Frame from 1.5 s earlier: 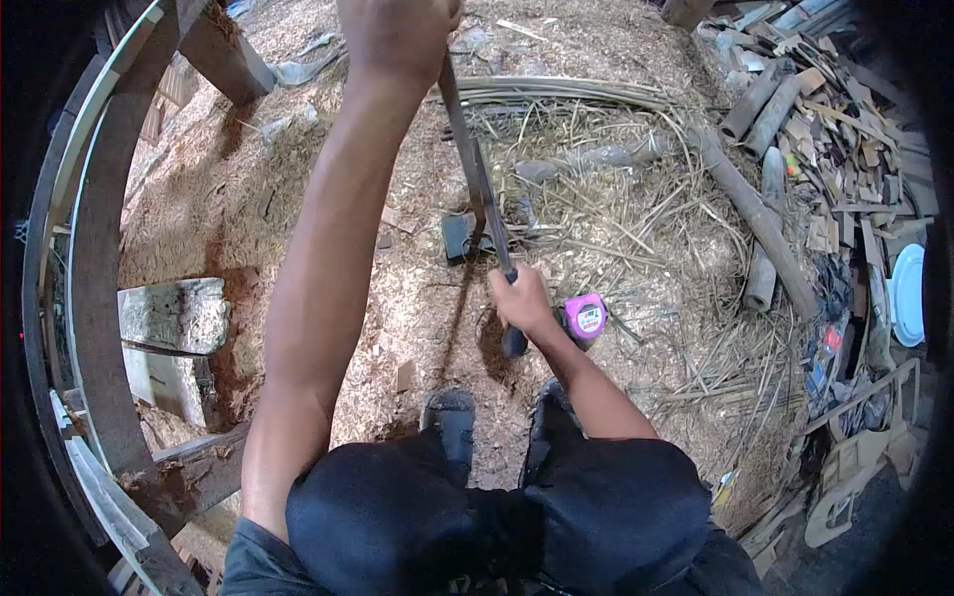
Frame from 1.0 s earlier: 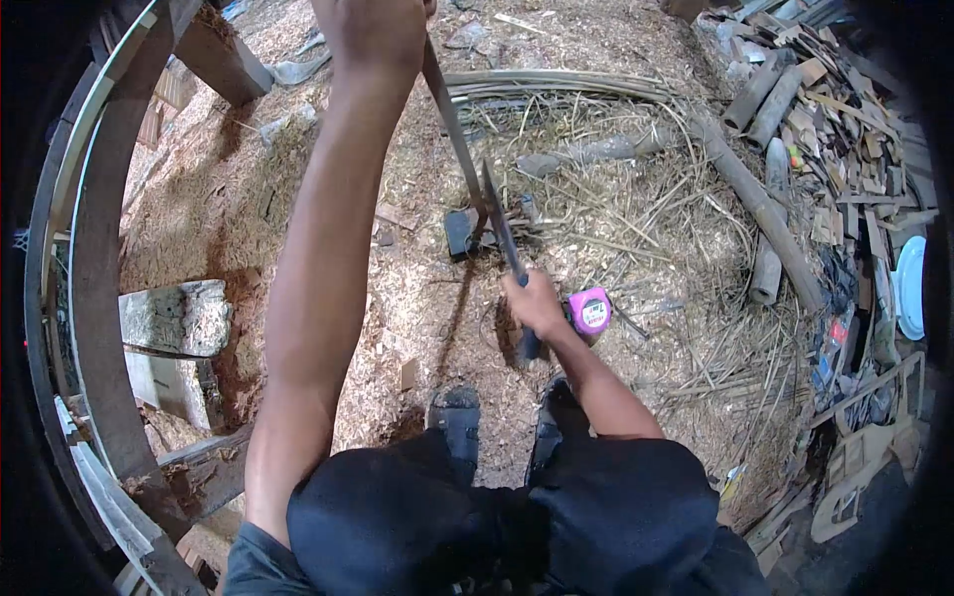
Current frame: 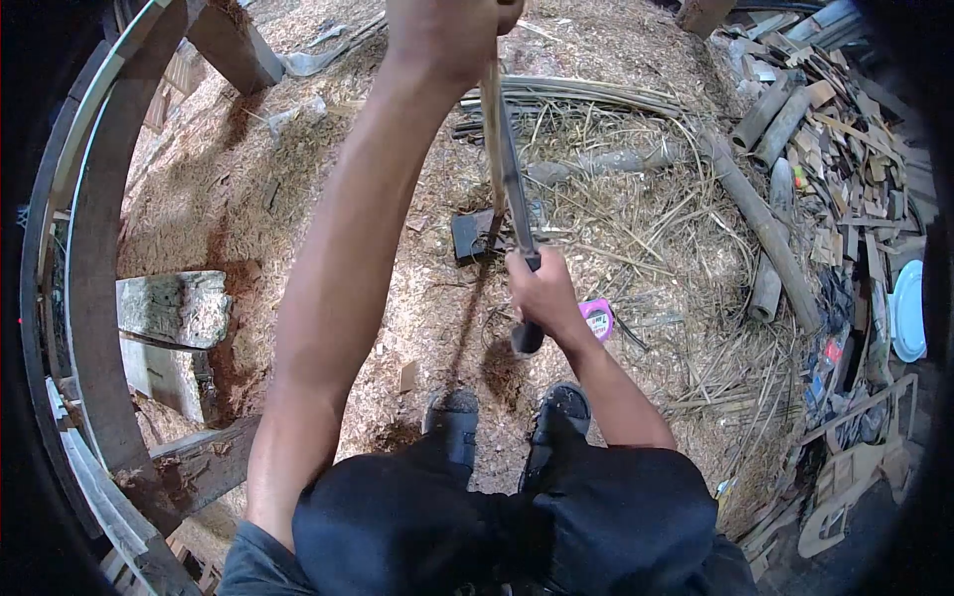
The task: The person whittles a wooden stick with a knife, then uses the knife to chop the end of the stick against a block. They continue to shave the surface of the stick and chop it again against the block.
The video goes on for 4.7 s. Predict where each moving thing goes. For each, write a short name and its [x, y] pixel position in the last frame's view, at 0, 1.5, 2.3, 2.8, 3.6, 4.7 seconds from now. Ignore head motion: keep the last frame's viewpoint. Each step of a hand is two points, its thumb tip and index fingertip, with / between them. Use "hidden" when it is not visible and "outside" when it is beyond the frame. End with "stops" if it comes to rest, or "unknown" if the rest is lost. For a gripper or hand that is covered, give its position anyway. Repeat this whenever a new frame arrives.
black-handled knife: [522, 223] [529, 223] [538, 201] [529, 221] [533, 201] [518, 231]
long wooden stick: [490, 112] [504, 110] [510, 109] [499, 113] [500, 116] [490, 103]
right hand: [508, 256]/[514, 267] [519, 245]/[522, 260] [527, 238]/[523, 253] [521, 258]/[523, 261] [518, 247]/[514, 261] [515, 259]/[519, 273]

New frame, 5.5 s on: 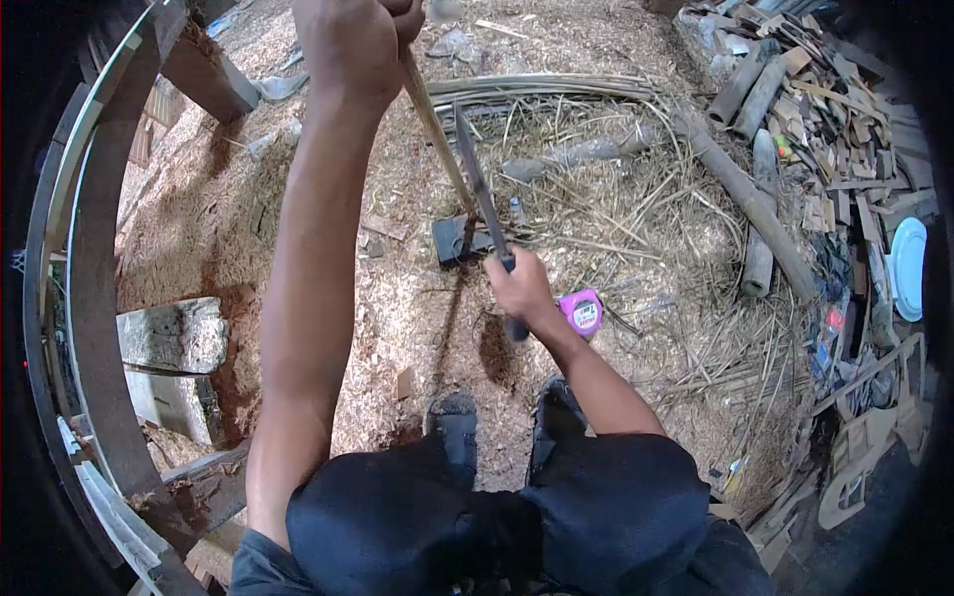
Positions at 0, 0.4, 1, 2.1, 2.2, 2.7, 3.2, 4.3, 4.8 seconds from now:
black-handled knife: [492, 223] [494, 239] [487, 229] [493, 241] [496, 226] [489, 248] [499, 264] [494, 269] [487, 251]
long wooden stick: [429, 119] [426, 108] [423, 114] [423, 117] [426, 130] [418, 124] [417, 123] [419, 122] [405, 122]
right hand: [489, 259]/[495, 272] [490, 277]/[501, 290] [480, 264]/[486, 269] [491, 275]/[500, 284] [489, 259]/[496, 270] [483, 280]/[492, 284] [494, 279]/[503, 298] [487, 283]/[500, 289] [487, 275]/[492, 283]

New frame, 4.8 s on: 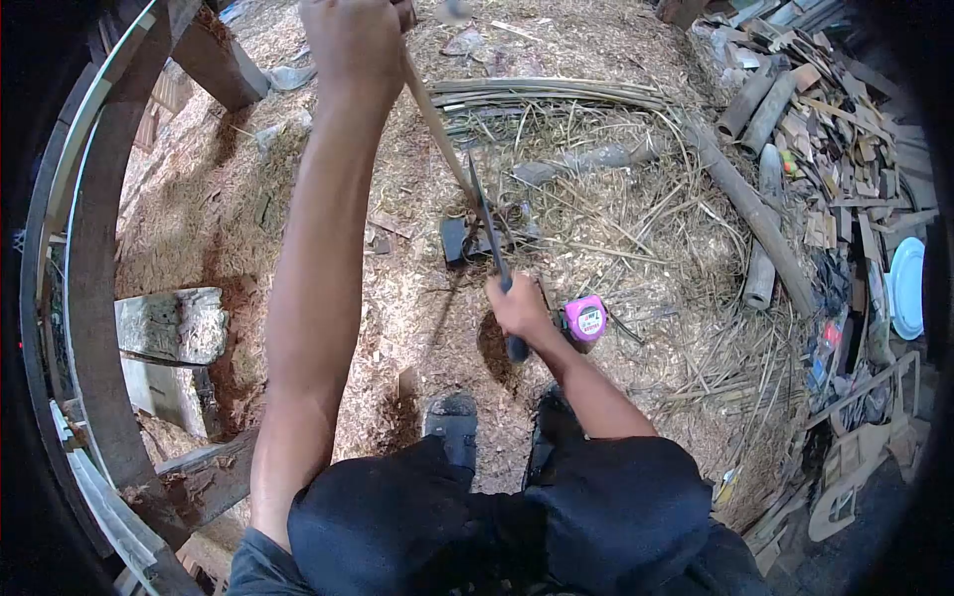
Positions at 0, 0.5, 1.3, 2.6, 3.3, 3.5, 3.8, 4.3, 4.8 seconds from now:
black-handled knife: [496, 253] [509, 259] [495, 259] [507, 269] [514, 258] [556, 173] [588, 19] outside [500, 109]
long wooden stick: [432, 119] [442, 118] [449, 129] [432, 124] [427, 94] [422, 77] [453, 53] [403, 49] [428, 12]
left hand: outside outside outside outside [462, 162]/[465, 143] [435, 130]/[449, 109] [443, 71]/[490, 53] outside unknown
right hand: [495, 277]/[499, 286] [499, 281]/[511, 290] [485, 285]/[495, 292] [497, 291]/[512, 296] [502, 284]/[511, 298] [527, 206]/[535, 221] [528, 51]/[534, 76] outside [457, 49]/[452, 63]

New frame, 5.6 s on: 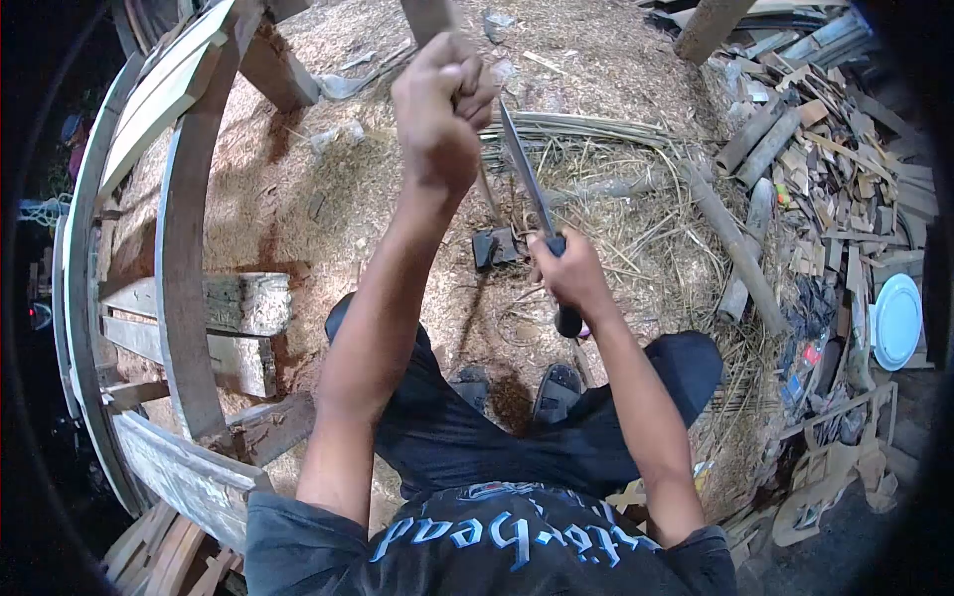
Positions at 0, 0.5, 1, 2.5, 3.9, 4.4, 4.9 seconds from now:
black-handled knife: [544, 216] [543, 212] [506, 228] [486, 221] [518, 245] [508, 238] [518, 251]
long wooden stick: [481, 176] [522, 165] [526, 194] [515, 181] [501, 178] [511, 173] [501, 178]
left hand: [454, 65]/[463, 82] [467, 97]/[482, 127] [439, 172]/[471, 197] [419, 156]/[449, 175] [396, 138]/[439, 159] [434, 125]/[458, 147] [398, 131]/[439, 152]
right hand: [528, 243]/[533, 262] [540, 229]/[544, 242] [518, 269]/[519, 266] [507, 259]/[508, 266] [518, 272]/[520, 279] [510, 268]/[510, 271] [517, 275]/[518, 283]

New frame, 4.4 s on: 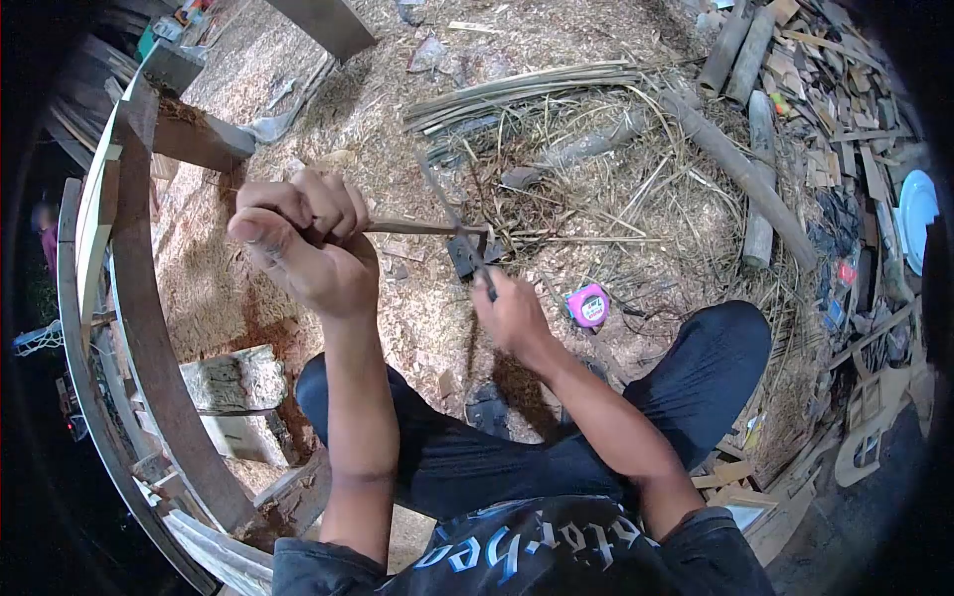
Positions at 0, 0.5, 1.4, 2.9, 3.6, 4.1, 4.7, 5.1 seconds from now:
black-handled knife: [471, 250] [493, 257] [508, 272] [446, 249] [478, 255] [471, 258] [450, 256] [467, 271]
long wooden stick: [380, 225] [387, 225] [355, 206] [374, 236] [380, 229] [364, 226] [361, 230] [359, 236]
left hand: [225, 231]/[298, 218] [213, 242]/[287, 229] [199, 191]/[267, 146] [217, 210]/[311, 219] [208, 246]/[306, 226] [193, 240]/[287, 219] [208, 236]/[278, 212] [201, 246]/[269, 224]
right hand: [482, 287]/[486, 287] [499, 286]/[503, 293] [505, 293]/[514, 297] [459, 286]/[460, 284] [485, 286]/[485, 300] [480, 284]/[485, 281] [458, 287]/[457, 294] [470, 297]/[470, 303]

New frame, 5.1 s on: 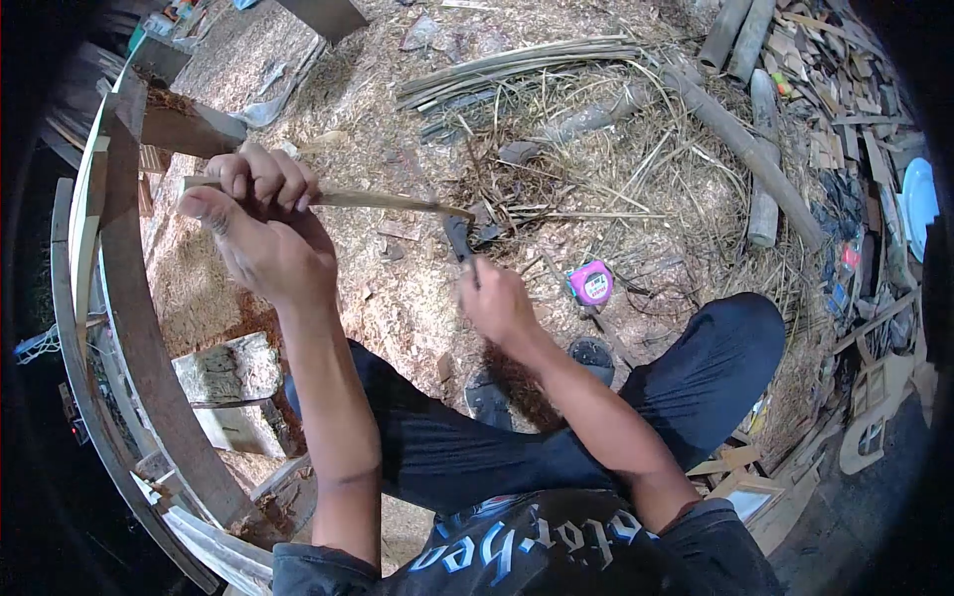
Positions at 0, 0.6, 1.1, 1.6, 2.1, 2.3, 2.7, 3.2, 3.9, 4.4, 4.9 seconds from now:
black-handled knife: [464, 246] [483, 247] [490, 254] [459, 240] [481, 248] [482, 248] [476, 258] [467, 253] [482, 257] [485, 266] [467, 257]
long wooden stick: [340, 197] [344, 196] [347, 192] [356, 208] [374, 211] [381, 204] [354, 203] [334, 204] [332, 207] [313, 211] [293, 210]
left hand: [168, 211]/[244, 189] [171, 210]/[250, 190] [171, 208]/[248, 184] [172, 232]/[254, 211] [178, 246]/[275, 222] [186, 233]/[280, 212] [172, 217]/[245, 205] [166, 215]/[230, 197] [170, 207]/[236, 189] [175, 209]/[237, 184] [172, 209]/[234, 176]
right hand: [467, 273]/[468, 280] [479, 272]/[481, 277] [489, 271]/[491, 283] [462, 270]/[464, 276] [486, 275]/[485, 282] [493, 279]/[492, 286] [483, 278]/[484, 279] [478, 283]/[483, 279] [487, 283]/[491, 290] [489, 292]/[492, 294] [463, 285]/[468, 289]

